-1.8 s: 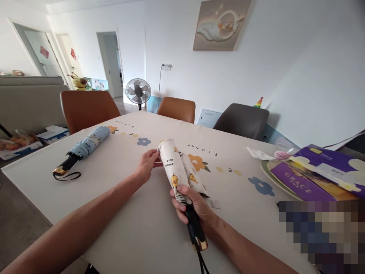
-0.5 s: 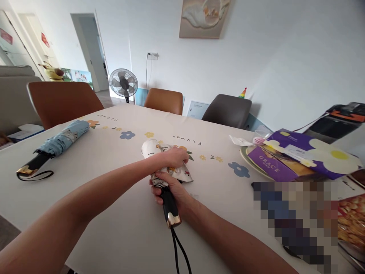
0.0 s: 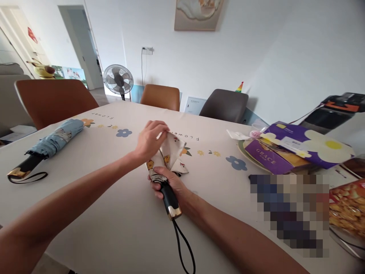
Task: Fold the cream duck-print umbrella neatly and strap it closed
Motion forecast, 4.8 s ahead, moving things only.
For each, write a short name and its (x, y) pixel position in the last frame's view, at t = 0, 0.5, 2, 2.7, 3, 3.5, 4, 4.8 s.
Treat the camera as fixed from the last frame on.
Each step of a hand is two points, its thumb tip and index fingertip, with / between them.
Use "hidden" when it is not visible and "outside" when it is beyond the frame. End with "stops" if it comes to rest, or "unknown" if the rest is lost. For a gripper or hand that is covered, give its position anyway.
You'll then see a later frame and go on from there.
cream duck-print umbrella: (163, 167) (165, 162) (167, 159) (161, 162) (159, 163) (154, 164) (153, 163) (170, 157)
left hand: (165, 132)/(169, 132) (146, 148)/(150, 146) (154, 161)/(156, 159) (144, 148)/(145, 147) (150, 151)/(149, 144) (156, 149)/(163, 151) (155, 149)/(161, 152) (163, 144)/(166, 134)
right hand: (154, 167)/(154, 173) (169, 157)/(162, 165) (161, 162)/(164, 170) (152, 170)/(156, 176) (151, 172)/(155, 177) (147, 176)/(150, 177) (145, 174)/(148, 176) (160, 163)/(162, 171)

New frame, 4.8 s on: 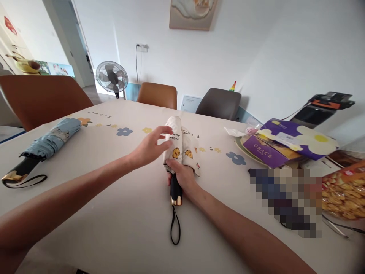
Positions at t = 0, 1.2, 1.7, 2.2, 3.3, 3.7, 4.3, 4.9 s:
cream duck-print umbrella: (177, 155) (171, 154) (168, 155) (169, 154) (168, 157) (166, 157) (166, 159) (163, 160)
left hand: (171, 142)/(174, 132) (194, 123)/(191, 121) (157, 116)/(152, 116) (166, 138)/(165, 139) (154, 166)/(156, 167) (151, 132)/(152, 127) (170, 134)/(169, 140) (160, 132)/(163, 135)
right hand: (167, 161)/(169, 169) (163, 165)/(166, 172) (162, 164)/(167, 173) (162, 164)/(167, 173) (166, 162)/(169, 172) (165, 164)/(168, 171) (162, 169)/(165, 176) (158, 168)/(154, 164)

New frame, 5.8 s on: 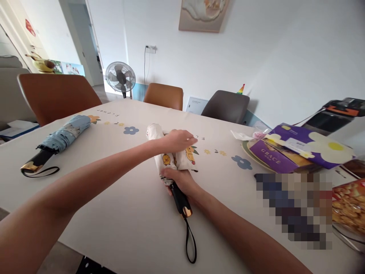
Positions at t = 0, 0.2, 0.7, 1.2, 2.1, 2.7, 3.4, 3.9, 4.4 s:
left hand: (196, 138)/(191, 145) (204, 150)/(189, 150) (182, 126)/(166, 130) (169, 160)/(171, 162) (148, 129)/(146, 135) (150, 128)/(148, 136) (152, 134)/(150, 139) (160, 141)/(164, 130) (189, 145)/(192, 145)
right hand: (162, 171)/(164, 170) (161, 172)/(164, 168) (167, 164)/(169, 170) (164, 165)/(165, 166) (164, 165)/(167, 175) (164, 164)/(167, 172) (165, 165)/(164, 172) (168, 163)/(168, 170) (165, 167)/(166, 172)

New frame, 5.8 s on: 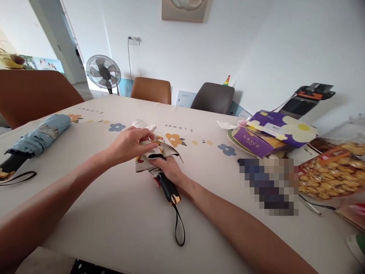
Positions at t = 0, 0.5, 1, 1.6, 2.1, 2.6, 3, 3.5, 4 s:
cream duck-print umbrella: (155, 158) (156, 155) (154, 157) (151, 160) (149, 157) (151, 158) (154, 156) (151, 158) (148, 160)
left hand: (156, 145)/(153, 141) (153, 154)/(155, 137) (145, 137)/(145, 128) (147, 126)/(146, 125) (134, 126)/(135, 124) (147, 137)/(142, 122) (144, 138)/(142, 122) (168, 133)/(169, 137) (165, 131)/(163, 142)
right hand: (150, 159)/(149, 161) (152, 157)/(150, 159) (148, 159)/(151, 164) (144, 166)/(150, 165) (146, 164)/(150, 168) (148, 163)/(147, 165) (148, 164)/(148, 165) (146, 168)/(143, 163) (145, 170)/(146, 171)

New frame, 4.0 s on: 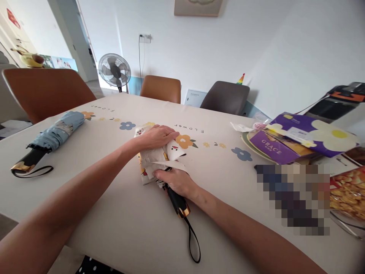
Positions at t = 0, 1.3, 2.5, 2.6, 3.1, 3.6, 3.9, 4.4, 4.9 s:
cream duck-print umbrella: (159, 162) (158, 163) (155, 163) (155, 163) (153, 164) (153, 165) (152, 163) (167, 159) (162, 156)
left hand: (178, 132)/(174, 143) (153, 144)/(157, 137) (147, 130)/(152, 130) (145, 129)/(149, 134) (144, 133)/(159, 138) (147, 133)/(149, 134) (139, 124)/(139, 125) (141, 135)/(153, 143) unknown
right hand: (156, 173)/(157, 173) (158, 171)/(161, 146) (155, 174)/(156, 154) (156, 174)/(157, 149) (155, 175)/(157, 155) (155, 175)/(157, 148) (155, 175)/(155, 148) (168, 160)/(167, 149) (164, 159)/(161, 163)

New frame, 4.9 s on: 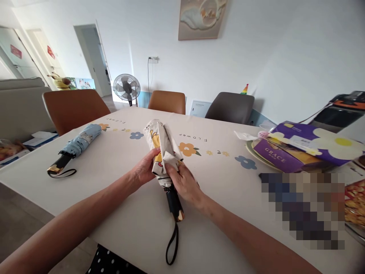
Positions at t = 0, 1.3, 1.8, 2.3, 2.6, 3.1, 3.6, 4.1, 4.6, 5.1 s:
cream duck-print umbrella: (165, 161) (146, 198) (153, 234) (156, 227) (157, 222) (171, 205) (168, 204) (171, 206) (175, 208) (191, 181)
right hand: (167, 164)/(165, 168) (175, 179)/(168, 173) (186, 222)/(184, 214) (186, 199)/(181, 192) (186, 216)/(180, 203) (176, 242)/(175, 221) (188, 222)/(186, 205) (179, 248)/(173, 228) (180, 235)/(175, 210) (203, 156)/(192, 166)

